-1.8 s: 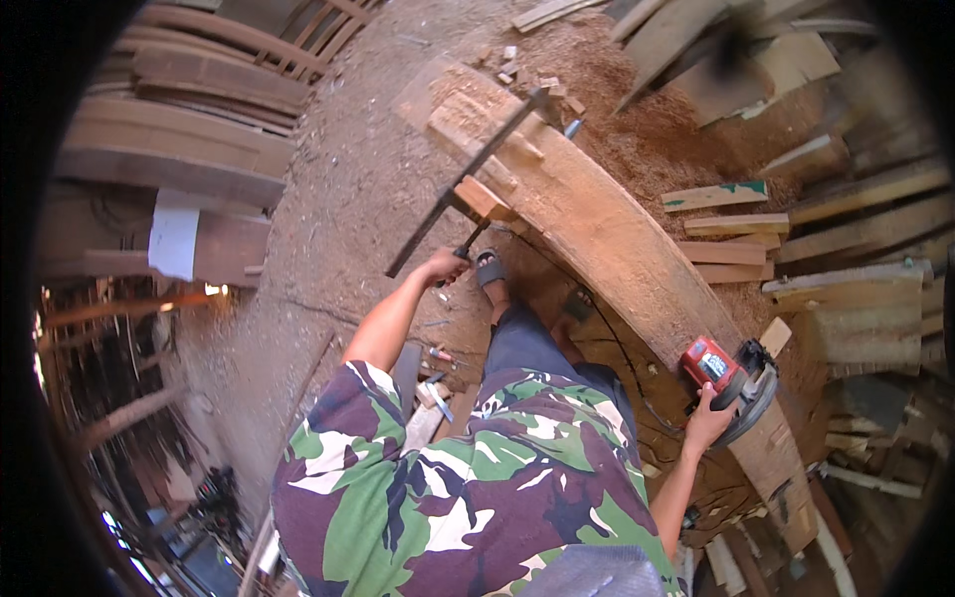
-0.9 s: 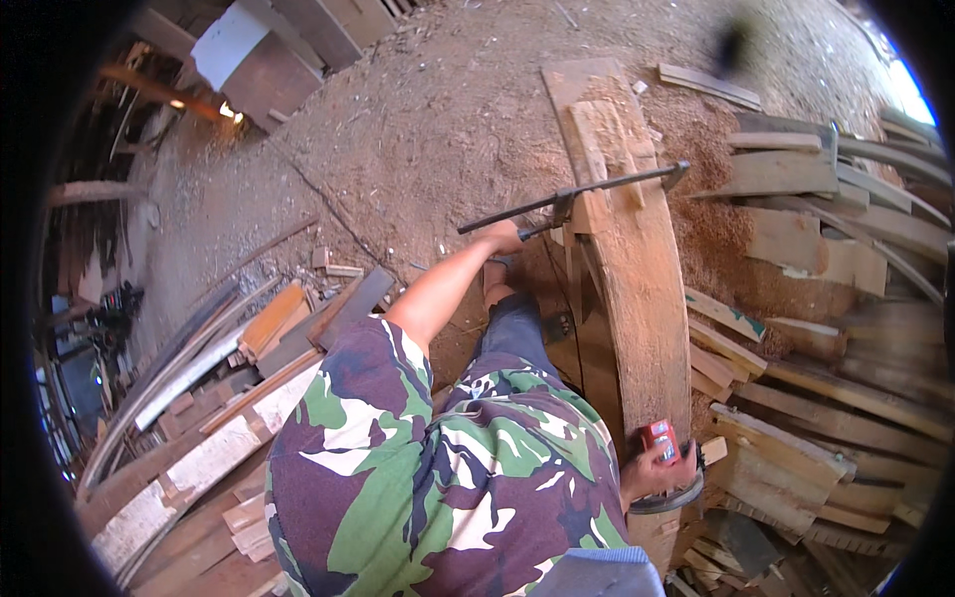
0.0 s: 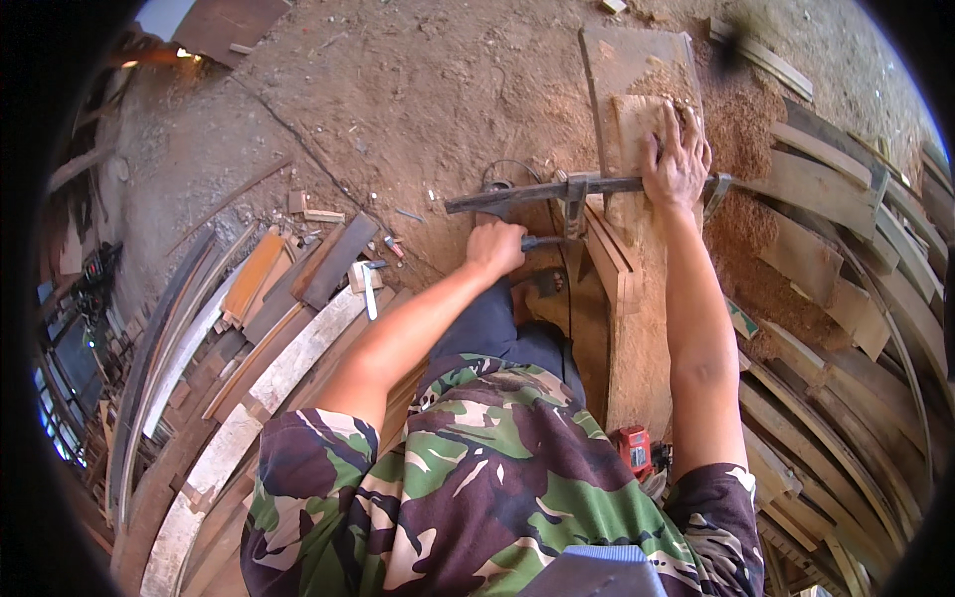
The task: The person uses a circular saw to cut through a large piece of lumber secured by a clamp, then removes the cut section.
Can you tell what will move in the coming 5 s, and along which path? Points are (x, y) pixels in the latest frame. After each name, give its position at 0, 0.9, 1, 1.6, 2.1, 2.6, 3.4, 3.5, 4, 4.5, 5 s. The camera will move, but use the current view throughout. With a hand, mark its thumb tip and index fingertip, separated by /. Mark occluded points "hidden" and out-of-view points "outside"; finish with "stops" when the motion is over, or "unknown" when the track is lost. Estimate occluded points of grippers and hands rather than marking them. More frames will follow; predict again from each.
red and grey circular saw: (636, 454) (636, 454) (636, 454) (637, 447) (637, 446) (602, 391) (564, 325) (560, 327) (537, 322) (532, 312) (532, 310)
short reddish wooden board: (609, 248) (609, 248) (609, 248) (619, 242) (632, 277) stops
metal bar clamp: (582, 188) (583, 157) (565, 142) (619, 187) stops
left hand: (514, 248)/(517, 242) (510, 226)/(517, 212) (500, 227)/(502, 208) (621, 257)/(616, 200) (597, 273)/(590, 201) (567, 351)/(573, 277) (536, 266)/(542, 215) (531, 268)/(537, 218) (526, 274)/(529, 225) (523, 263)/(530, 209) (520, 252)/(529, 202)
right hand: (649, 135)/(670, 103) (682, 139)/(713, 121) (679, 210)/(700, 192) (640, 469)/(656, 487) (635, 471)/(642, 472) (592, 493)/(611, 484) (561, 430)/(584, 420) (557, 432)/(579, 421) (546, 435)/(566, 423) (537, 433)/(559, 418) (540, 430)/(561, 423)

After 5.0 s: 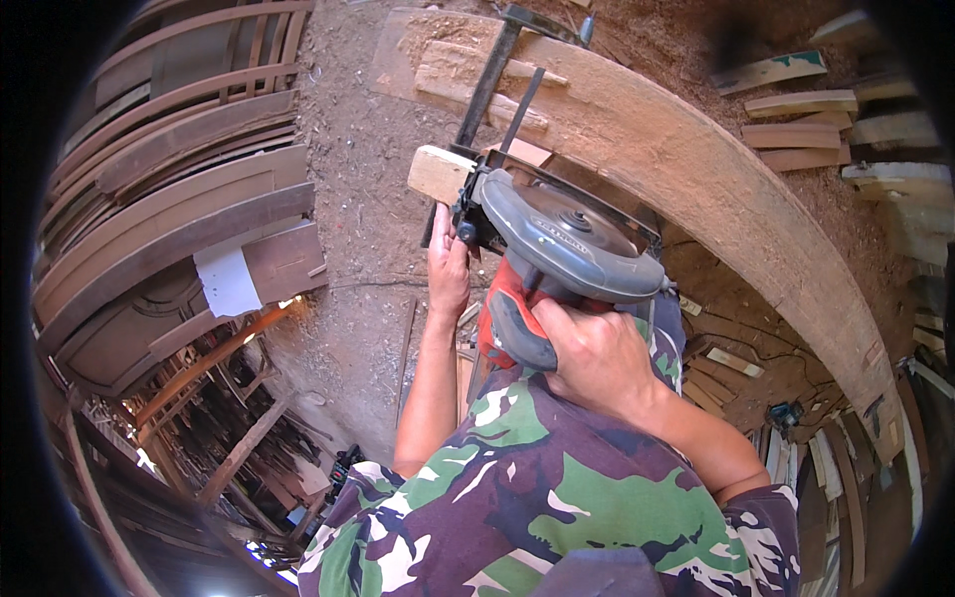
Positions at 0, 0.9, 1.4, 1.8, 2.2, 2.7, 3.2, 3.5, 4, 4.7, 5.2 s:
red and grey circular saw: (549, 251) (532, 243) (524, 238) (513, 232) (500, 226) (487, 218) (417, 178) (338, 209) (353, 341) (238, 267) (222, 178)
left hand: (462, 229)/(445, 197) (454, 222)/(435, 192) (448, 218)/(430, 189) (440, 210)/(426, 183) (428, 211)/(414, 185) (424, 205)/(410, 177) (383, 173)/(386, 147) (326, 200)/(325, 173) (332, 287)/(329, 258) (232, 220)/(226, 190) (224, 139)/(225, 110)
right hand: (557, 347)/(552, 325) (537, 335)/(533, 316) (527, 324)/(524, 312) (516, 319)/(511, 305) (501, 317)/(496, 299) (484, 309)/(477, 285) (412, 252)/(408, 228) (358, 288)/(351, 265) (366, 401)/(356, 386) (246, 326)/(237, 309) (210, 241)/(206, 219)

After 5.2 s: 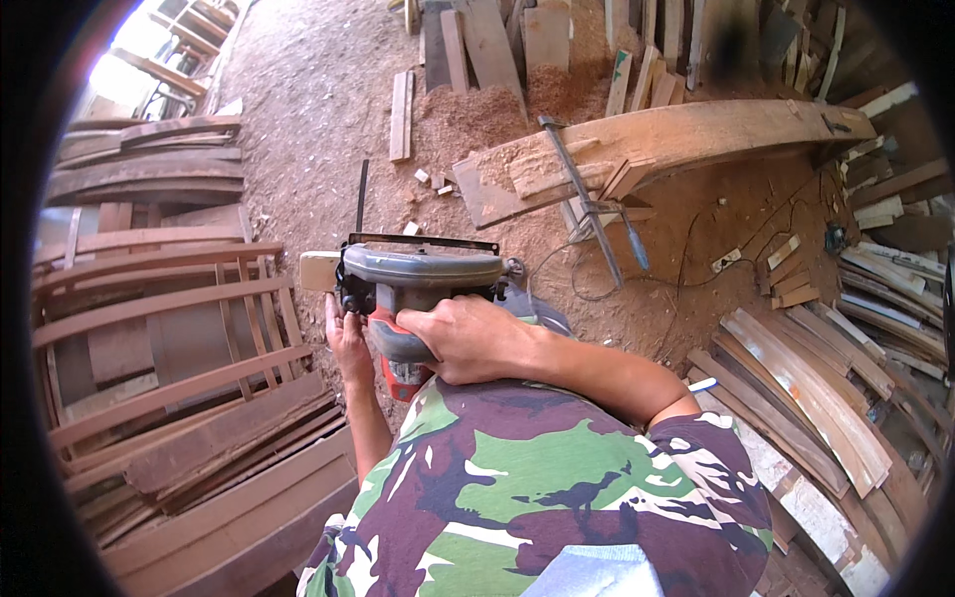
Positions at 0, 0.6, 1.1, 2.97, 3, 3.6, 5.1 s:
red and grey circular saw: (413, 287) (433, 150) (550, 146) (577, 147) (577, 147) (578, 147) (606, 142)
left hand: (351, 308)/(332, 286) (374, 141)/(373, 118) (566, 119)/(593, 114) (613, 130)/(632, 138) (613, 130)/(632, 138) (613, 127)/(632, 136) (641, 128)/(655, 136)
right hand: (427, 364)/(415, 331) (407, 176)/(417, 144) (518, 115)/(542, 129) (545, 104)/(566, 115) (546, 105)/(566, 115) (543, 99)/(568, 115) (589, 101)/(598, 109)

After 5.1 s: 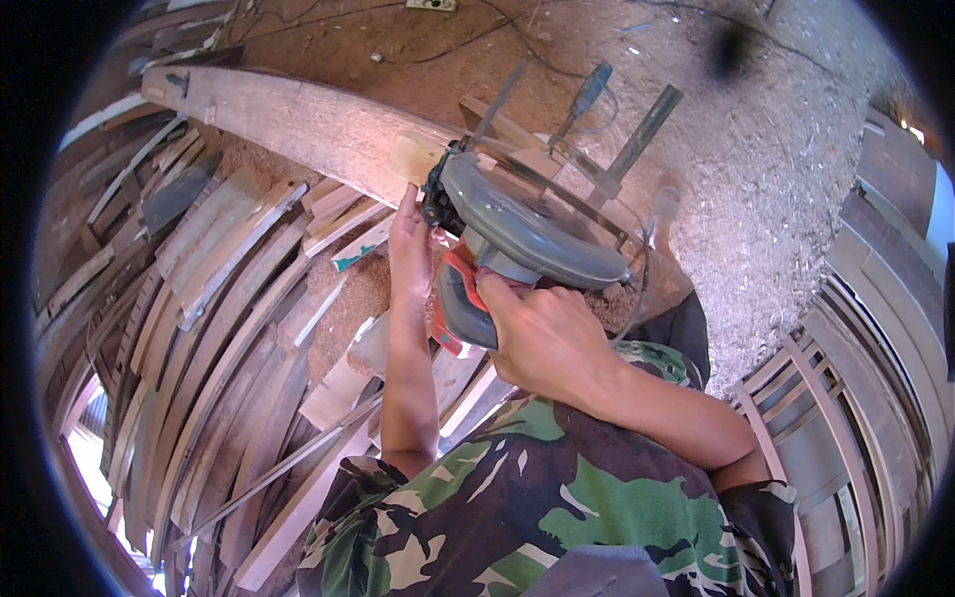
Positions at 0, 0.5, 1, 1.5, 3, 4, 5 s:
red and grey circular saw: (507, 236) (469, 214) (415, 159) (427, 275) hidden outside (250, 118)
short reddish wooden board: (500, 125) (500, 125) (500, 125) (500, 125) (500, 125) (539, 176) (510, 171)
metal bar clamp: (610, 181) (610, 181) (610, 181) (610, 181) (584, 202) stops
left hand: (430, 206)/(416, 180) (394, 192)/(403, 169) (349, 175)/(357, 161) (360, 298)/(343, 271) (625, 110)/(600, 106) (523, 176)/(512, 199) (651, 88)/(668, 118)
right hand: (504, 323)/(503, 303) (454, 296)/(454, 273) (371, 244)/(369, 216) (477, 397)/(433, 362) (908, 135)/(899, 101) outside (263, 110)/(253, 117)

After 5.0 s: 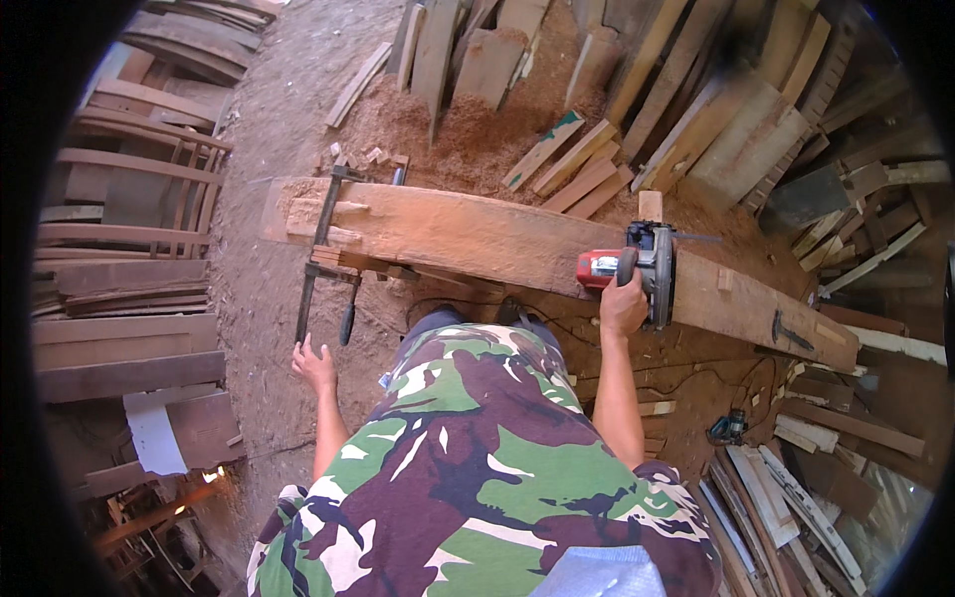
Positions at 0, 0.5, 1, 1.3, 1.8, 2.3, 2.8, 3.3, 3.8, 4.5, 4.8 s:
short reddish wooden board: (337, 261) (337, 261) (337, 261) (344, 264) (345, 262) (343, 262) (332, 262) (338, 261) (466, 305) (582, 441) (642, 464)
metal bar clamp: (318, 251) (313, 260) (342, 255) (339, 254) (344, 255) (340, 259) (338, 259) (331, 259) (315, 255) (301, 245) (310, 242)
left hand: (324, 347)/(308, 333) (358, 332)/(335, 320) (386, 307)/(375, 311) (391, 310)/(382, 321) (391, 316)/(398, 316) (385, 309)/(374, 309) (380, 321)/(377, 327) (364, 316)/(373, 322) (357, 318)/(356, 324) (347, 314)/(341, 321) (353, 312)/(350, 319)
right hand: (617, 276)/(632, 270) (608, 283)/(637, 259) (366, 262)/(355, 232) (346, 267)/(339, 243) (352, 263)/(347, 246) (352, 260)/(346, 241) (342, 265)/(328, 242) (356, 262)/(344, 239) (482, 326)/(497, 299) (588, 456)/(600, 465) (639, 483)/(647, 492)

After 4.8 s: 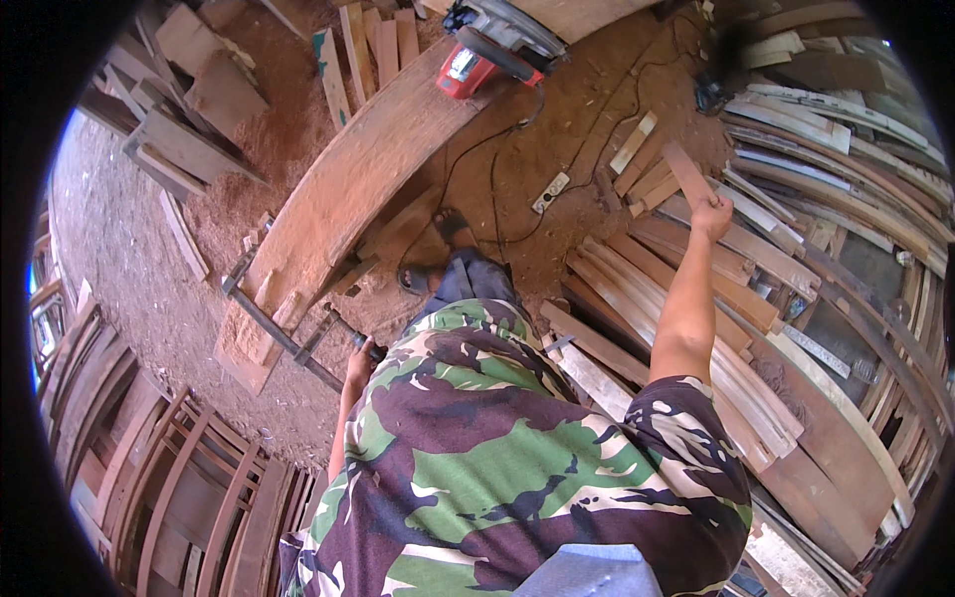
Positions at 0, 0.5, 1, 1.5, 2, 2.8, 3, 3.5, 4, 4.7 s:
short reddish wooden board: (689, 178) (585, 241) (665, 198) hidden hidden hidden hidden hidden hidden hidden
pale wooden board: (358, 52) (358, 52) (358, 52) (358, 52) (365, 55) (309, 85) (262, 148) (302, 310) (301, 329) (303, 328)
metal bar clamp: (286, 343) (287, 342) (296, 331) (320, 349) (310, 380) (316, 352) (316, 333) (315, 319) (316, 313) (317, 309)
left hand: (371, 336)/(376, 344) (372, 335)/(375, 339) (380, 325)/(383, 333) (399, 342)/(399, 351) (396, 364)/(397, 380) (388, 338)/(390, 353) (388, 323)/(390, 334) (390, 313)/(389, 323) (391, 309)/(388, 319) (388, 313)/(389, 308)
right hand: (704, 195)/(717, 196) (634, 230)/(635, 236) (726, 175)/(728, 167) (273, 73)/(266, 68) (365, 39)/(353, 32) (327, 29)/(307, 34) (269, 60)/(244, 80) (281, 275)/(271, 272) (295, 308)/(288, 306) (297, 299)/(286, 298)

